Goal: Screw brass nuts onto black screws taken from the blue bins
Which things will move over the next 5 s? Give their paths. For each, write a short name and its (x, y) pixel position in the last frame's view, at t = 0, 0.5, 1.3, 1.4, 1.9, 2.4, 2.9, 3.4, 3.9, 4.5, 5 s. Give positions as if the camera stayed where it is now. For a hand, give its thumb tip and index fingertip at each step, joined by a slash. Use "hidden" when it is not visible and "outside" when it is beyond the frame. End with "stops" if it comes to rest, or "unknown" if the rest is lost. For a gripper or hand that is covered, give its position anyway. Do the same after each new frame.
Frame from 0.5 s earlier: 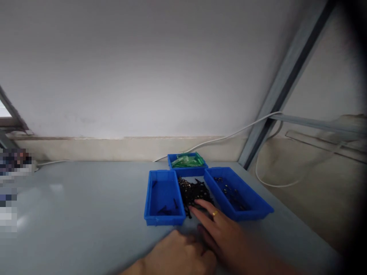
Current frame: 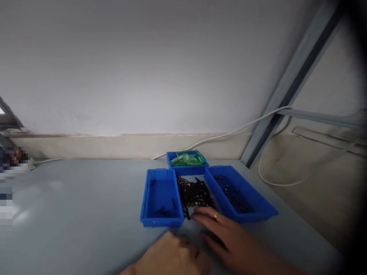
left hand: (202, 267)/(196, 267) (201, 266)/(195, 267) (194, 253)/(195, 251) (193, 249)/(195, 246) (193, 246)/(194, 248) (196, 253)/(197, 257) (198, 253)/(199, 258) (198, 249)/(198, 255) (199, 248)/(198, 249) (206, 262)/(201, 260) (205, 261)/(202, 259)
right hand: (208, 233)/(190, 219) (204, 230)/(197, 233) (209, 240)/(203, 244) (210, 242)/(206, 245) (212, 242)/(205, 246) (208, 244)/(207, 251) (208, 243)/(212, 259) (209, 250)/(207, 252) (208, 245)/(214, 252) (212, 260)/(218, 271) (207, 247)/(217, 264)

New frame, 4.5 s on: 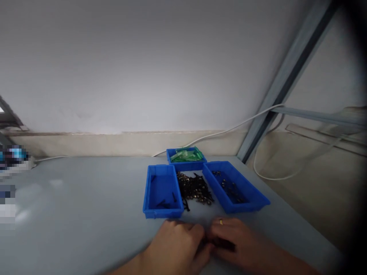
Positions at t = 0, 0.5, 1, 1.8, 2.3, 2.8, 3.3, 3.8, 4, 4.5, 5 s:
left hand: (205, 248)/(200, 247) (203, 247)/(201, 246) (202, 245)/(200, 243) (202, 243)/(200, 243) (202, 243)/(200, 241) (199, 242)/(198, 240) (200, 244)/(197, 241) (198, 242)/(197, 241) (202, 243)/(200, 240) (204, 246)/(202, 247) (200, 243)/(199, 238)
right hand: (210, 246)/(216, 256) (205, 234)/(214, 249) (206, 233)/(214, 247) (211, 239)/(214, 249) (209, 237)/(214, 249) (210, 236)/(213, 247) (211, 236)/(216, 249) (211, 236)/(216, 248) (213, 238)/(217, 250) (212, 240)/(212, 250) (211, 236)/(213, 249)

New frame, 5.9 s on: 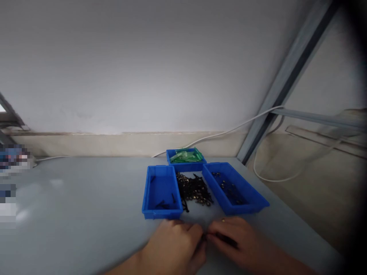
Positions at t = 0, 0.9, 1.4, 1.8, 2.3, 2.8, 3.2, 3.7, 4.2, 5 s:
brass nut: hidden (202, 234) (207, 237) (208, 242) hidden hidden hidden hidden hidden hidden
left hand: (200, 245)/(197, 245) (200, 243)/(197, 245) (202, 244)/(200, 248) (203, 249)/(203, 251) (202, 249)/(203, 250) (202, 247)/(201, 246) stops
right hand: (208, 236)/(210, 246) (208, 238)/(213, 249) (208, 240)/(210, 252) (209, 242)/(212, 254) (207, 233)/(211, 246) (205, 241)/(217, 256) (207, 240)/(218, 254) (208, 235)/(209, 242) (208, 240)/(215, 248) (210, 240)/(213, 245)

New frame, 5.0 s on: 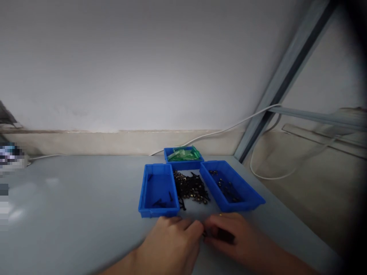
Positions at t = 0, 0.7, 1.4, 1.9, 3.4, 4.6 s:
black screw: hidden hidden (205, 228) hidden (197, 232) (207, 236)
left hand: (193, 240)/(196, 244) (195, 239)/(196, 243) (193, 237)/(196, 240) (198, 243)/(197, 246) (195, 239)/(192, 244) (199, 244)/(194, 242)
right hand: (206, 237)/(209, 242) (205, 240)/(202, 237) (207, 232)/(204, 235) (204, 235)/(210, 242) (204, 225)/(200, 226) (207, 240)/(210, 250)

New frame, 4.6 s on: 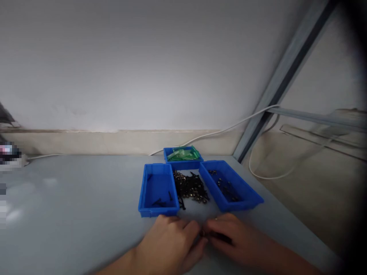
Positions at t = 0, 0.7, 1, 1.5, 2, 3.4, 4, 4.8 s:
black screw: (207, 235) (200, 231) (201, 233) (201, 231) hidden (201, 234) (200, 232) (198, 225)
left hand: (199, 244)/(194, 242) (196, 238)/(193, 240) (196, 240)/(193, 242) (195, 239)/(193, 240) (200, 243)/(198, 247) (196, 242)/(194, 244) (195, 240)/(194, 242) (194, 231)/(192, 232)
right hand: (207, 240)/(210, 250) (204, 234)/(202, 237) (204, 234)/(203, 238) (206, 235)/(207, 241) (209, 241)/(211, 249) (205, 233)/(205, 240) (207, 236)/(206, 242) (203, 231)/(205, 243)

